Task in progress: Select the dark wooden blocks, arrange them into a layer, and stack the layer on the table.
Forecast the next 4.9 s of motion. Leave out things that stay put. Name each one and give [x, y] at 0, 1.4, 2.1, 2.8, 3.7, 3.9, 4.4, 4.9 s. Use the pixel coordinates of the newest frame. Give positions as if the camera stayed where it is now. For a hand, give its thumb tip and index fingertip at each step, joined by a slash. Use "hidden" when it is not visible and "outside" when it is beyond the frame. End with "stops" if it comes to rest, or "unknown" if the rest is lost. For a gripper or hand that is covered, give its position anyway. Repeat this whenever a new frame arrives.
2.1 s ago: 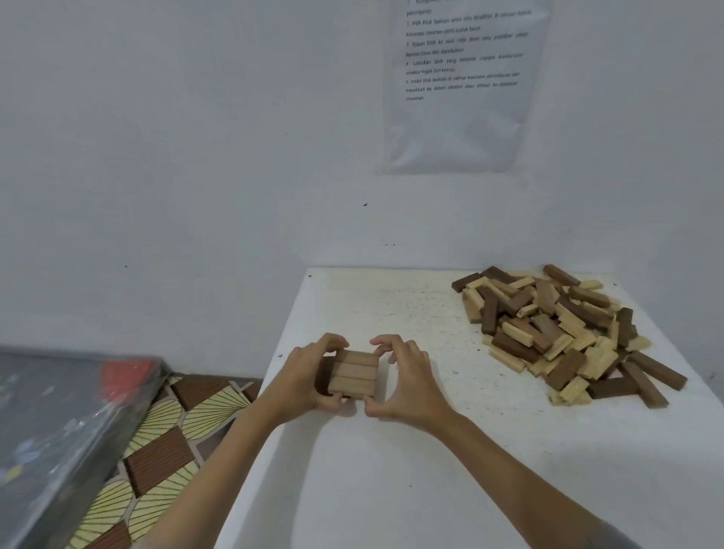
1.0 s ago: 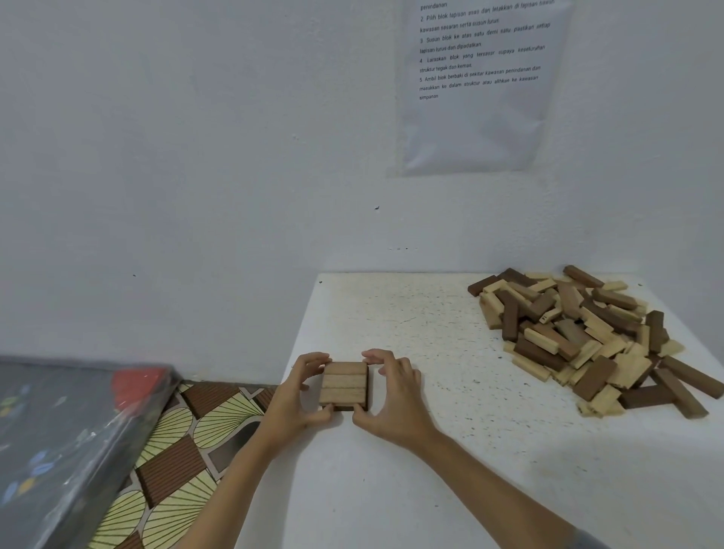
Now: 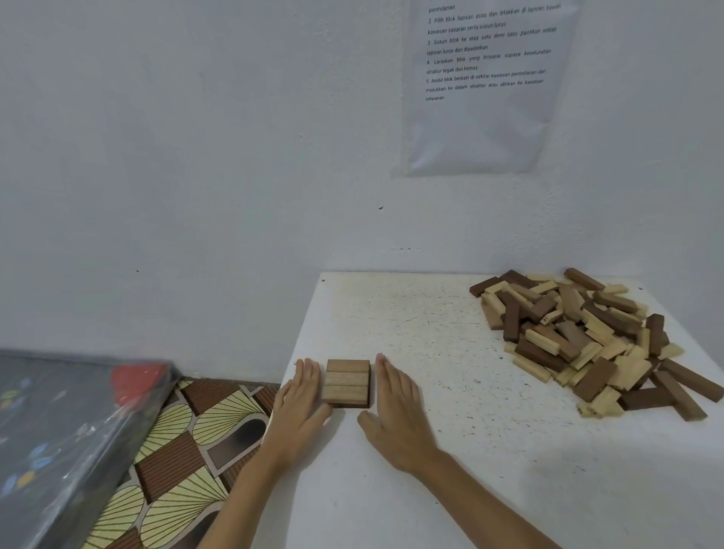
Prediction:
brown wooden block: [543, 306] [543, 306] [543, 306] [543, 306] [540, 272] [543, 260] [538, 259] [516, 261]
brown wooden block: [584, 280] [584, 280] [584, 280] [584, 280] [584, 280] [584, 280] [583, 271] [566, 267]
brown wooden block: [615, 301] [615, 301] [615, 301] [615, 301] [628, 299] [621, 277] [609, 274] [595, 271]
left hand: [327, 400]/[317, 353] [314, 390]/[305, 358] [479, 373]/[489, 354] [544, 307]/[540, 305] [550, 275]/[543, 276] [556, 253]/[550, 262] [550, 254]/[546, 259] [528, 253]/[522, 262]
right hand: [363, 404]/[379, 350] [376, 392]/[378, 354] [549, 367]/[538, 357] [557, 361]/[573, 348] [612, 288]/[614, 280] [605, 268]/[602, 273] [580, 279]/[596, 282] [580, 248]/[570, 258]

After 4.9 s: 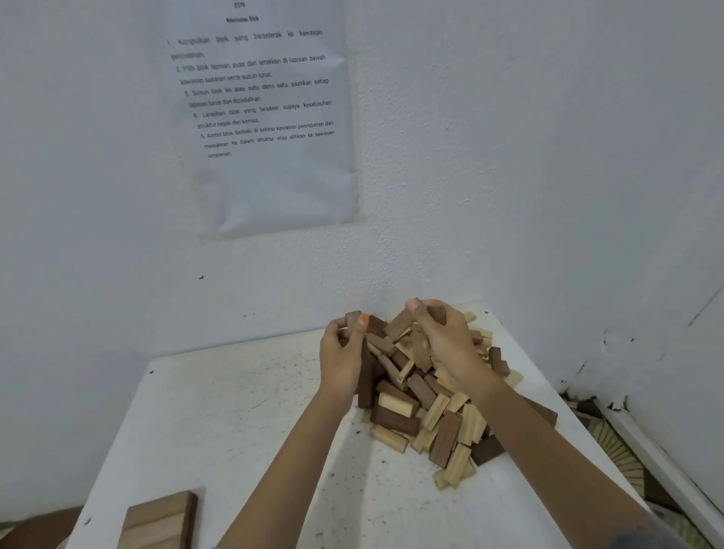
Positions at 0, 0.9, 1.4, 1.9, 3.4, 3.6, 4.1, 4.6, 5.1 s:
brown wooden block: [353, 323] [324, 542] outside outside outside outside outside outside outside
brown wooden block: [400, 323] outside outside outside outside outside outside outside outside
brown wooden block: [437, 314] [376, 497] [373, 522] [369, 547] outside outside outside outside [287, 547]
left hand: [361, 313]/[361, 321] [316, 511]/[323, 511] [318, 539]/[311, 527] outside/[320, 506] outside/[321, 504] outside/[322, 499] outside/[319, 501] outside/[318, 504] outside/[233, 481]
right hand: [409, 301]/[406, 309] [338, 499]/[341, 514] [361, 505]/[349, 506] [356, 530]/[358, 517] outside/[347, 503] outside/[346, 506] outside/[345, 510] outside/[343, 511] outside/[266, 493]

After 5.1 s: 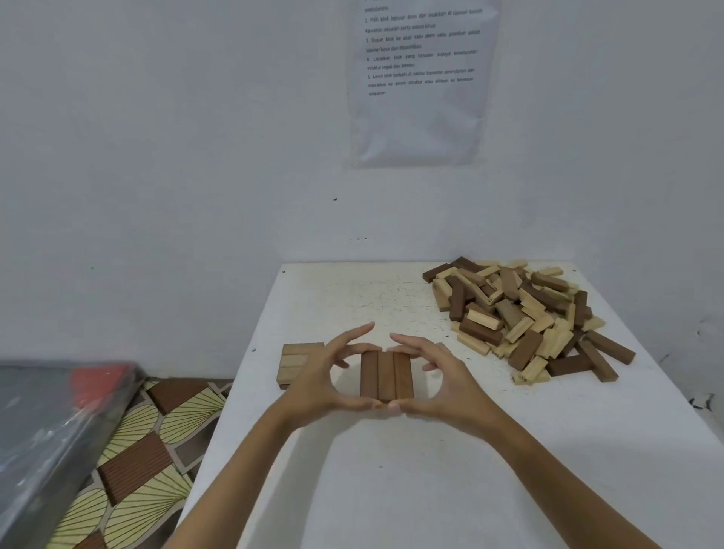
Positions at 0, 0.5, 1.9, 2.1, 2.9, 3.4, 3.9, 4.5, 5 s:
brown wooden block: [369, 375] [286, 357] stops
brown wooden block: [386, 375] [302, 356] stops
brown wooden block: [403, 375] [317, 356] stops
left hand: [377, 402]/[369, 325] [293, 382]/[288, 310] [291, 385]/[289, 315] [292, 384]/[291, 316] [296, 390]/[287, 313] [265, 349]/[292, 340] [276, 356]/[280, 347] [286, 364]/[277, 341] [296, 369]/[287, 343]
right hand: [390, 405]/[393, 335] [303, 381]/[309, 319] [298, 382]/[302, 326] [297, 382]/[301, 325] [295, 390]/[308, 314] [324, 354]/[330, 335] [316, 370]/[328, 337] stops

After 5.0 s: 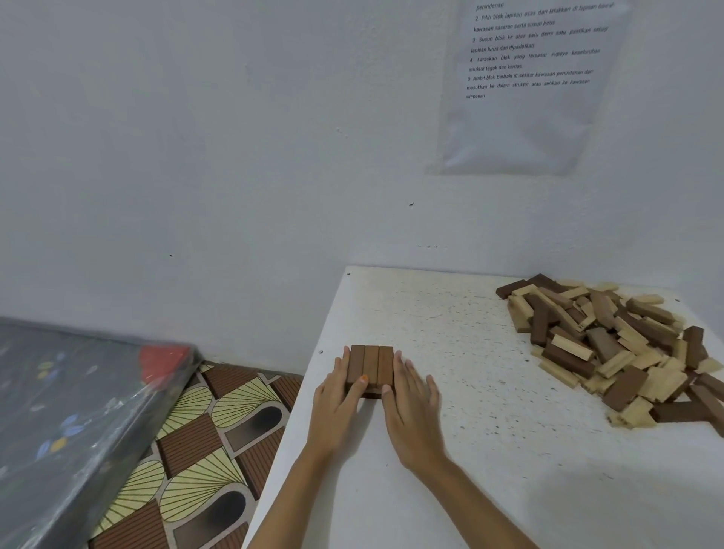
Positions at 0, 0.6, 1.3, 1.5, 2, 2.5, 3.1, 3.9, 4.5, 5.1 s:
dark brown wooden block: [540, 324] [540, 324] [540, 324] [540, 324] [540, 324] [543, 319] [536, 305] [578, 313] [538, 334] [486, 407]
dark brown wooden block: [682, 412] [682, 412] [682, 412] [682, 412] [682, 412] [688, 421] [718, 395] [674, 360] [642, 335] [560, 422]
dark brown wooden block: [644, 328] [644, 328] [644, 328] [644, 328] [644, 328] [644, 328] [644, 328] [634, 318] [615, 329] [535, 427]
left hand: [369, 379]/[359, 350] [365, 381]/[364, 355] [509, 368]/[516, 342] [570, 390]/[589, 377] [610, 373]/[626, 360] [560, 333]/[560, 326] [544, 314]/[542, 308] [605, 300]/[606, 316] [558, 321]/[568, 333] [507, 394]/[509, 390]
right hand: [392, 387]/[400, 348] [392, 378]/[401, 347] [585, 377]/[567, 361] [676, 405]/[662, 389] [683, 443]/[688, 406] [687, 429]/[695, 418] outside/[706, 361] [629, 322]/[633, 321] [616, 319]/[614, 303] [532, 403]/[532, 399]

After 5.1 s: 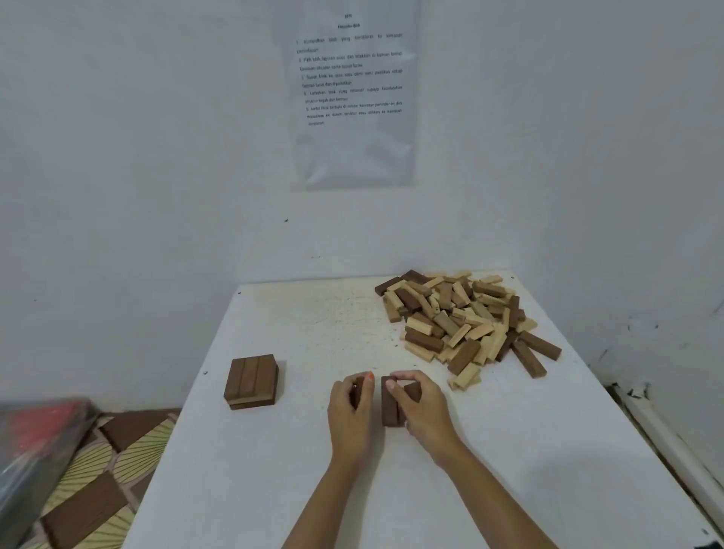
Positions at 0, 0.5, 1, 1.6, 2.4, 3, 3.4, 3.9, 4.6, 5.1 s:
dark brown wooden block: [356, 393] [360, 420] [361, 424] [371, 423] [375, 426] stops
dark brown wooden block: [412, 392] [413, 422] [404, 422] [394, 409] [373, 398] stops
dark brown wooden block: [390, 401] [385, 419] [385, 419] [382, 416] [378, 411] [374, 406] stops
left hand: [368, 377]/[371, 373] [366, 398]/[361, 392] [376, 453]/[354, 379] [393, 453]/[377, 382] [372, 436]/[349, 378] [367, 430]/[344, 383] [370, 433]/[344, 382] [373, 430]/[349, 391] [366, 431]/[362, 389] [368, 428]/[354, 419]
right hand: [389, 381]/[390, 377] [408, 392]/[400, 382] [393, 415]/[404, 376] [400, 434]/[399, 381] [385, 434]/[378, 374] [383, 424]/[403, 392] [381, 420]/[404, 394] [383, 418]/[405, 395] [392, 423]/[387, 390] [383, 428]/[381, 409]

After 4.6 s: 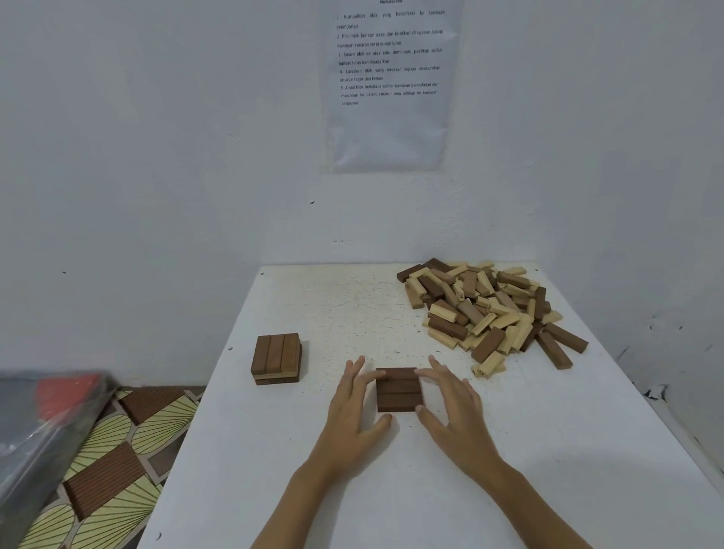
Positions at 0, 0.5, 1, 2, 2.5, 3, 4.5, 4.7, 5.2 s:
dark brown wooden block: [399, 402] [400, 402] [399, 402] [399, 401] [400, 402] [400, 406] [271, 358] stops
dark brown wooden block: [397, 374] [398, 374] [398, 373] [397, 373] [398, 373] [398, 377] [273, 333] stops
dark brown wooden block: [398, 386] [398, 387] [398, 386] [399, 386] [399, 386] [399, 391] [270, 344] stops
left hand: [392, 410]/[389, 369] [393, 408]/[380, 398] [392, 410]/[377, 380] [393, 410]/[379, 367] [393, 409]/[376, 367] [394, 415]/[381, 366] [259, 371]/[258, 310] [261, 369]/[261, 310] [263, 371]/[263, 316]
right hand: [417, 405]/[413, 372] [409, 409]/[406, 391] [408, 408]/[407, 368] [411, 411]/[407, 364] [411, 412]/[405, 365] [409, 416]/[406, 374] [279, 366]/[286, 326] stops

